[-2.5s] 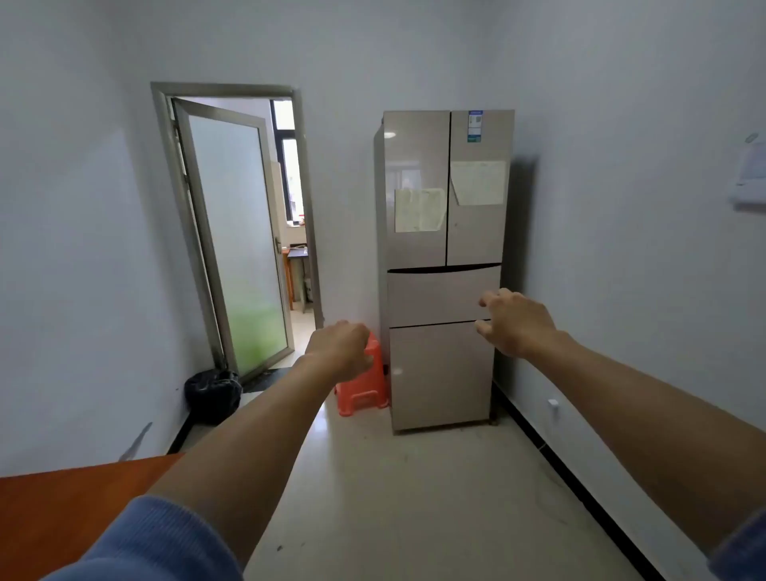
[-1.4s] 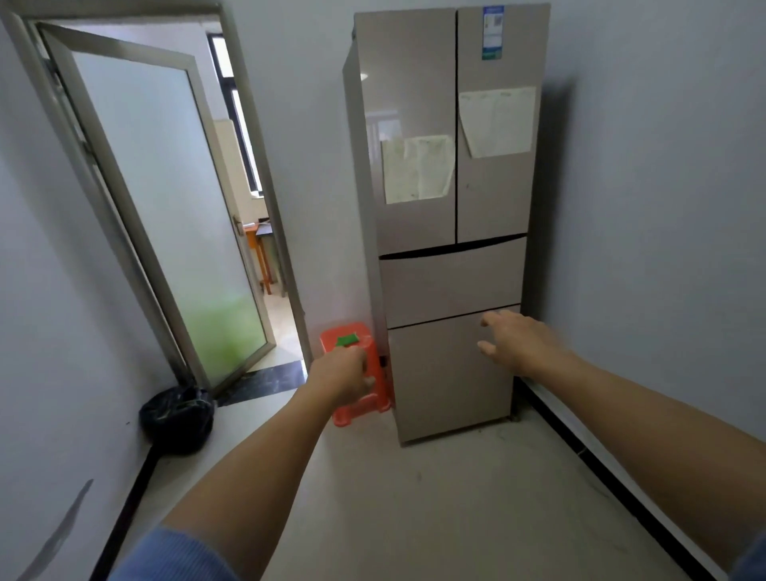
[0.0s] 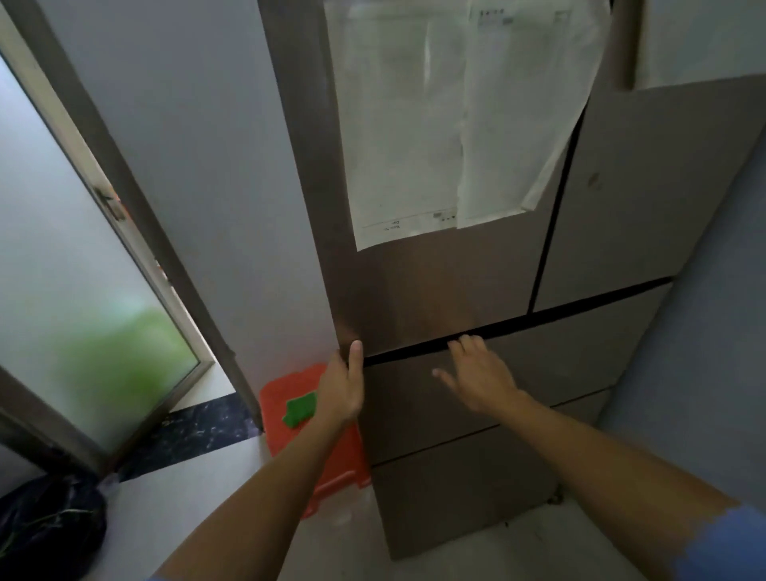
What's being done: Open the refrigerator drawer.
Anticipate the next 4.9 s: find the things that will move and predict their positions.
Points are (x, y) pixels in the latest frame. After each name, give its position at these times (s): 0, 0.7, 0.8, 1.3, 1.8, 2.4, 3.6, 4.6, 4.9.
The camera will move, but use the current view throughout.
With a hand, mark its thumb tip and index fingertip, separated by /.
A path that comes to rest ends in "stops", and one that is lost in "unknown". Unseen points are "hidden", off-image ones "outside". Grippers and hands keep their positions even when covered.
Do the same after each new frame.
refrigerator middle compartment door: (509, 369) (562, 409) (568, 435) outside outside outside (758, 357) stops
clear plastic refrigerator drawer: hidden (442, 349) (442, 349) (442, 349) (442, 349) (442, 349) (465, 365) (488, 373) (506, 391)
left hand: (358, 335)/(356, 349) (401, 408)/(394, 451) (430, 416)/(420, 459) (658, 481)/(627, 499) outside outside (429, 366)/(443, 370) (420, 390)/(436, 392) (443, 432)/(474, 429)
right hand: (434, 364)/(451, 342) (526, 428)/(531, 433) (560, 453)/(569, 464) outside outside outside (557, 324)/(545, 333) (602, 341)/(576, 351) (638, 376)/(615, 390)

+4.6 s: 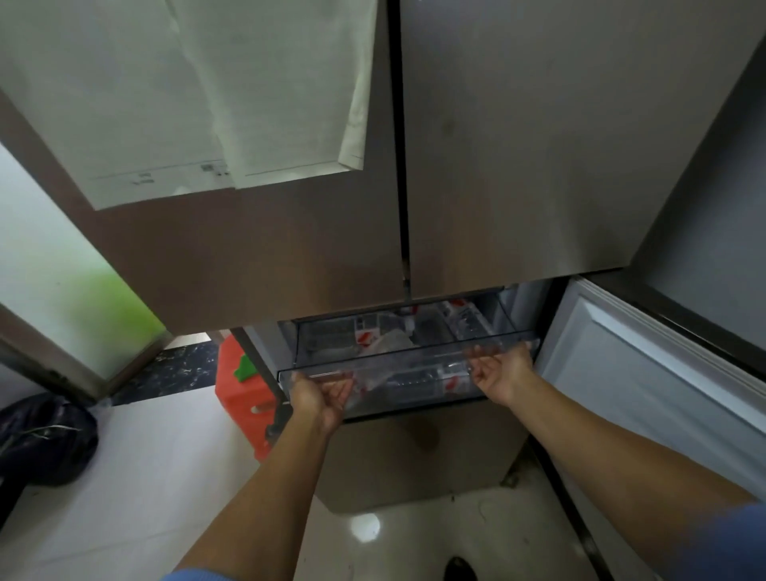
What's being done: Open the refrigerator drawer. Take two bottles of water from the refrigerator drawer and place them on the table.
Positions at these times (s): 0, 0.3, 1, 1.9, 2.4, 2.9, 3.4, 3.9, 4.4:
clear plastic refrigerator drawer: (405, 357) (408, 380) (413, 401) (414, 398) (414, 398) (414, 398) (414, 398) (414, 398) hidden
water bottle with red-white label: (347, 339) (347, 339) (347, 339) (392, 380) (480, 384) (473, 386) (458, 366) outside hidden
water bottle with red-white label: hidden hidden hidden hidden (337, 361) (340, 365) (323, 409) outside hidden
left hand: (299, 370)/(328, 373) (298, 421)/(340, 422) (292, 458)/(336, 482) (310, 367)/(317, 380) (406, 372)/(413, 353) (417, 376)/(421, 345) (333, 354)/(306, 352) outside unknown
right hand: (525, 339)/(488, 348) (550, 387)/(512, 401) (455, 423)/(454, 449) (452, 352)/(452, 368) (531, 365)/(531, 372) (512, 352)/(523, 363) (473, 296)/(485, 297) outside unknown

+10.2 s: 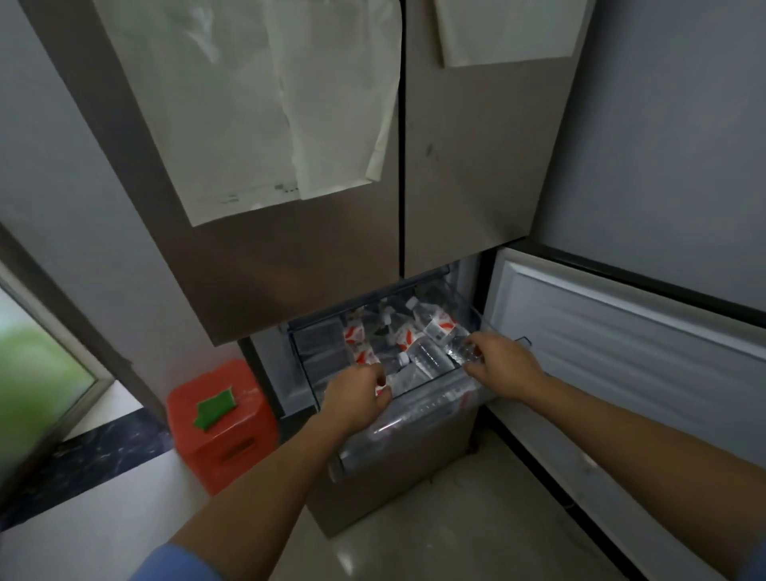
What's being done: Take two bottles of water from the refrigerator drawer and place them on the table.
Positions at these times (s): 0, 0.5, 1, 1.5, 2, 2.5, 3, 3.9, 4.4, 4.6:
water bottle with red-white label: (440, 327) (439, 320) (423, 336) (403, 343) (359, 370) (357, 356) (367, 347) outside hidden hidden
water bottle with red-white label: (419, 349) (419, 349) (419, 349) (419, 349) (424, 353) (405, 339) (456, 343) outside hidden hidden
left hand: (391, 384)/(383, 380) (397, 373)/(389, 387) (400, 329)/(391, 339) (363, 328)/(367, 337) (305, 371)/(304, 384) (316, 337)/(310, 348) (344, 317)/(330, 335) outside unknown
right hand: (463, 365)/(464, 342) (451, 337)/(454, 326) (448, 352)/(434, 327) (430, 345)/(413, 334) (391, 338)/(410, 323) (410, 361)/(397, 324) (449, 321)/(460, 315) outside/(315, 558) unknown

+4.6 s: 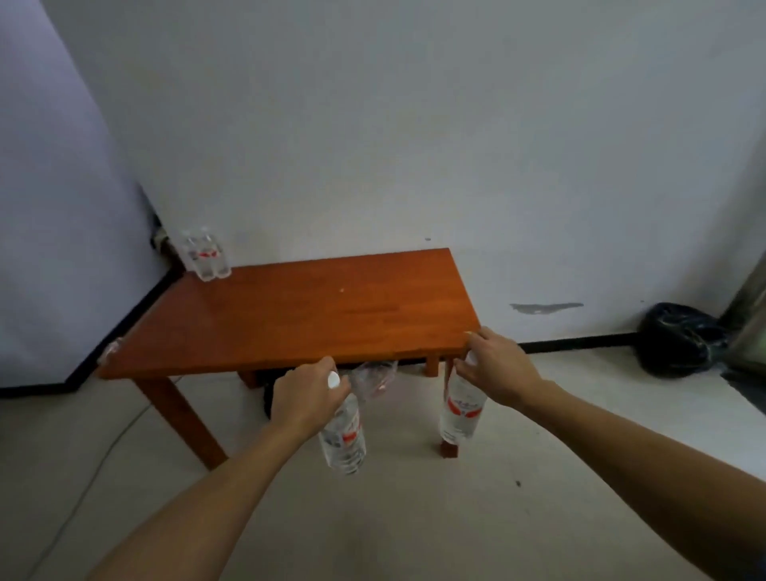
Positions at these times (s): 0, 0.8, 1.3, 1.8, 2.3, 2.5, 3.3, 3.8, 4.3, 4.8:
water bottle with red-white label: (341, 428) (206, 320) (165, 263) (178, 245) (176, 237) (173, 234) (163, 238) hidden hidden hidden
water bottle with red-white label: (462, 404) (269, 275) (213, 243) (203, 227) (189, 224) (187, 222) (187, 228) hidden hidden hidden
left hand: (350, 372)/(333, 381) (201, 295)/(192, 302) (173, 254)/(166, 256) (181, 238)/(178, 240) (191, 240)/(188, 238) (192, 238)/(191, 236) (272, 252)/(274, 252) (384, 317)/(387, 314) (610, 421)/(607, 413) outside
right hand: (448, 358)/(461, 354) (265, 271)/(271, 269) (228, 247)/(235, 247) (216, 233)/(221, 233) (213, 235)/(216, 232) (215, 238)/(218, 229) (288, 265)/(302, 256) (400, 353)/(425, 348) (643, 530)/(700, 557) outside

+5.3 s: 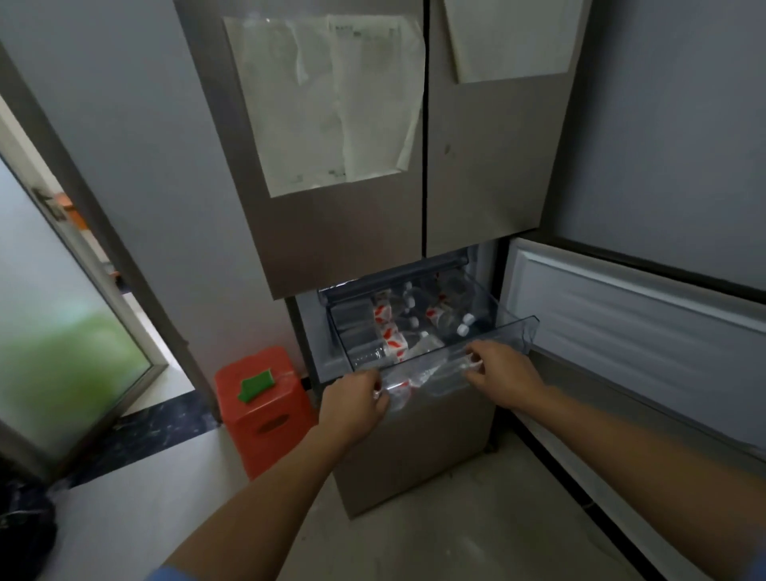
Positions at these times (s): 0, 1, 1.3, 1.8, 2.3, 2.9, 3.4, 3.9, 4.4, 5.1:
water bottle with red-white label: (413, 357) (415, 350) (420, 322) (409, 330) (373, 340) (392, 312) (391, 468) hidden hidden hidden
water bottle with red-white label: (371, 311) (371, 311) (371, 311) (371, 311) (385, 313) (441, 279) (431, 373) outside hidden hidden
left hand: (388, 389)/(381, 387) (374, 350)/(367, 354) (380, 321)/(382, 339) (363, 317)/(369, 330) (343, 318)/(341, 329) (384, 270)/(369, 281) (355, 398)/(333, 419) unknown
right hand: (464, 371)/(463, 350) (417, 346)/(419, 351) (435, 307)/(428, 320) (403, 296)/(405, 300) (401, 298)/(406, 313) (448, 240)/(456, 246) (415, 327)/(421, 319) unknown

